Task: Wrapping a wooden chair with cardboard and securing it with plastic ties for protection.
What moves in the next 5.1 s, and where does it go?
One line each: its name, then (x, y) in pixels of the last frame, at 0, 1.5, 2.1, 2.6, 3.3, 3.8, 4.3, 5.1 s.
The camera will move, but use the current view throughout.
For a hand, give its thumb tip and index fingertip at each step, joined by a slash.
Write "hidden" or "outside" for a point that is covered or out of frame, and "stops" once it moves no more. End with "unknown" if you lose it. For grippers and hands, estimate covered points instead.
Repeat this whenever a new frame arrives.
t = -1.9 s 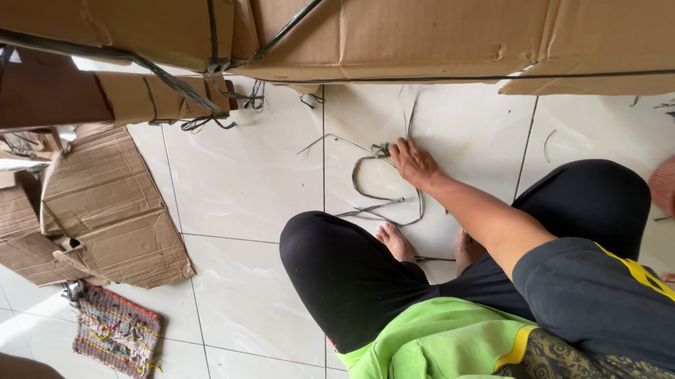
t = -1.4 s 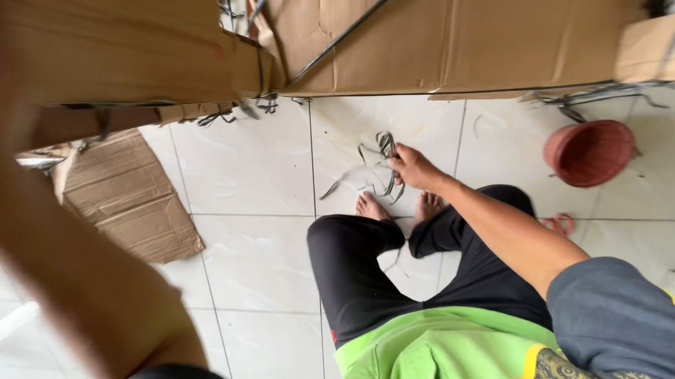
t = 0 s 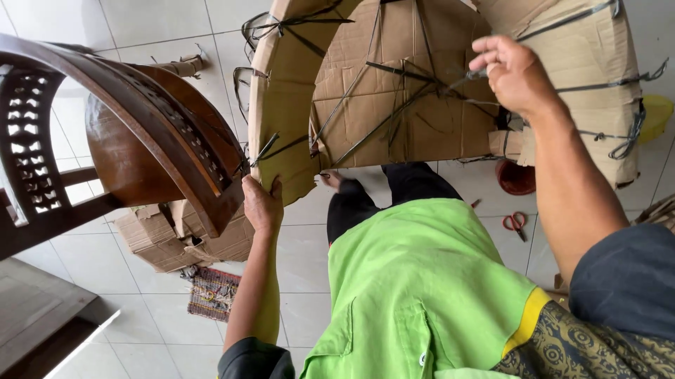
grey plastic tie strip: (464, 80) (291, 89) (193, 87) (184, 94) (246, 105) (224, 113) (241, 95) (280, 102)
left hand: (278, 176)/(258, 182) (261, 73)/(275, 87) (188, 79)/(196, 88) (181, 94)/(183, 104) (184, 98)/(185, 95) (235, 115)/(219, 54) (163, 93)/(159, 101) (217, 93)/(219, 91)
right hand: (496, 71)/(475, 50) (308, 117)/(305, 90) (244, 94)/(257, 89) (245, 102)/(235, 69) (321, 101)/(328, 110) (251, 105)/(263, 114) (339, 83)/(343, 95) (352, 111)/(353, 114)

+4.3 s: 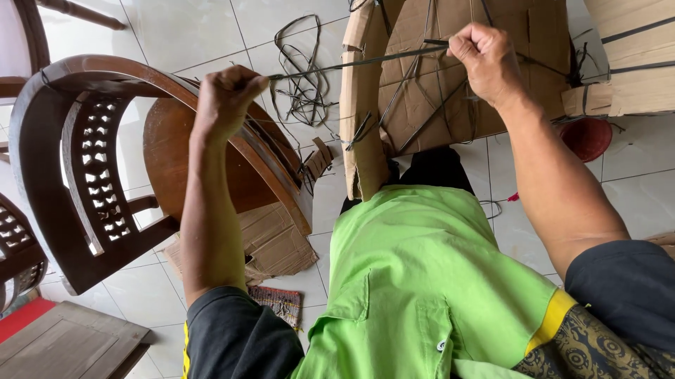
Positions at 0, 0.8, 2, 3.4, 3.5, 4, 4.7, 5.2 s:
grey plastic tie strip: (356, 63) (359, 86) (355, 108) (382, 72) (381, 71) (385, 57) (382, 53) (375, 62)
left hand: (266, 80)/(263, 89) (291, 87)/(293, 85) (345, 84)/(348, 86) (381, 84)/(383, 79) (364, 73)/(368, 68) (363, 50)/(363, 40) (375, 45)/(375, 63) (366, 43)/(371, 62)
right hand: (448, 40)/(450, 53) (430, 83)/(428, 88) (392, 99)/(393, 96) (391, 76)/(400, 91) (395, 72)/(403, 87) (418, 77)/(423, 91) (384, 3)/outside (394, 63)/(396, 67)

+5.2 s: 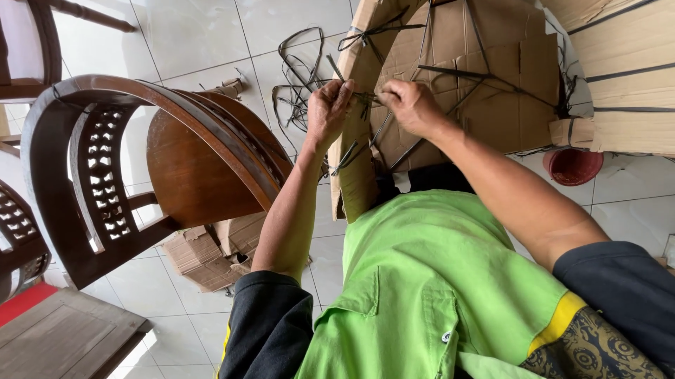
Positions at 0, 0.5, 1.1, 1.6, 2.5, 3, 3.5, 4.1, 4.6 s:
grey plastic tie strip: (362, 97) (360, 95) (348, 103) (347, 113) (343, 104) (343, 102) (345, 106) (351, 107) (355, 102)
left hand: (352, 82)/(357, 98) (350, 79)/(355, 95) (347, 79)/(342, 102) (331, 100)/(332, 94) (215, 87)/(224, 98) (348, 124)/(352, 120) (330, 103)/(341, 104) (314, 93)/(325, 101) (339, 87)/(337, 90)
right hand: (381, 96)/(383, 100) (380, 89)/(379, 65) (356, 105)/(352, 94) (356, 116)/(353, 117) (354, 102)/(356, 108) (354, 96)/(356, 105) (352, 103)/(356, 106) (369, 106)/(371, 111) (376, 83)/(384, 92)

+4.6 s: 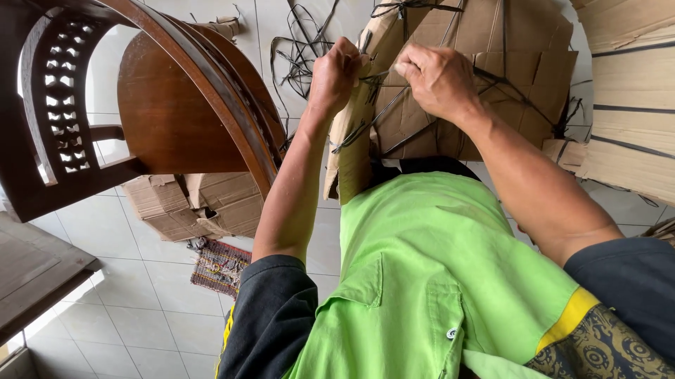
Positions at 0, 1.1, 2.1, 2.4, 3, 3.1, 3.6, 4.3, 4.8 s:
grey plastic tie strip: (371, 77) (362, 63) (359, 60) (357, 61) (364, 57) (360, 57) (353, 62) stops
left hand: (357, 56)/(354, 59) (359, 60)/(360, 64) (353, 57)/(358, 75) (354, 58)/(359, 73) (359, 55)/(362, 73) (358, 55)/(360, 75) (357, 56)/(347, 51) (351, 78)/(345, 37) (349, 75)/(341, 40)
right hand: (399, 62)/(406, 74) (364, 36)/(373, 39) (365, 71)/(353, 54) (366, 75)/(371, 72) (368, 66)/(356, 26) (362, 70)/(354, 39) (362, 70)/(361, 59) (361, 61)/(364, 60) (363, 67)/(363, 62)

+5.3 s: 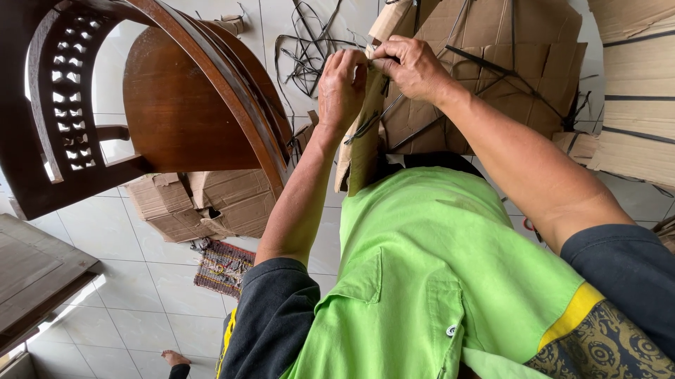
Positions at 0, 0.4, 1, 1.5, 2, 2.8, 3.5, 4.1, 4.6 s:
grey plastic tie strip: (433, 103) (433, 103) (433, 103) (433, 103) (433, 103) (430, 105) (553, 82) (557, 98) (528, 124)
left hand: (365, 63)/(363, 65) (368, 67)/(365, 65) (344, 79)/(346, 82) (377, 84)/(349, 56) (372, 82)/(351, 56) (370, 83)/(351, 58) (375, 80)/(341, 51) (536, 149)/(512, 157) (491, 88)/(488, 101)
right hand: (372, 62)/(369, 61) (372, 59)/(376, 65) (394, 58)/(404, 67) (482, 155)/(475, 151) (500, 148)/(498, 145) (441, 106)/(434, 102) (671, 48)/(652, 39) (630, 125)/(641, 90) (582, 161)/(565, 168)

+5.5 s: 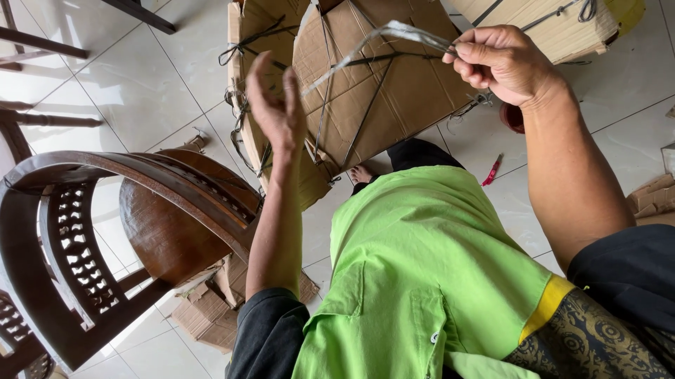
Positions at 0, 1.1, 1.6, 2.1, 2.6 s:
grey plastic tie strip: (382, 32) (396, 40) (384, 40) (346, 23) (349, 94)
left hand: (290, 70)/(270, 56) (326, 52)/(331, 78) (296, 33)/(313, 37) (310, 25)/(332, 45) (269, 53)/(291, 54)
right hand: (458, 50)/(450, 58) (481, 26)/(464, 36) (493, 18)/(501, 28) (441, 33)/(433, 12) (414, 95)/(414, 113)

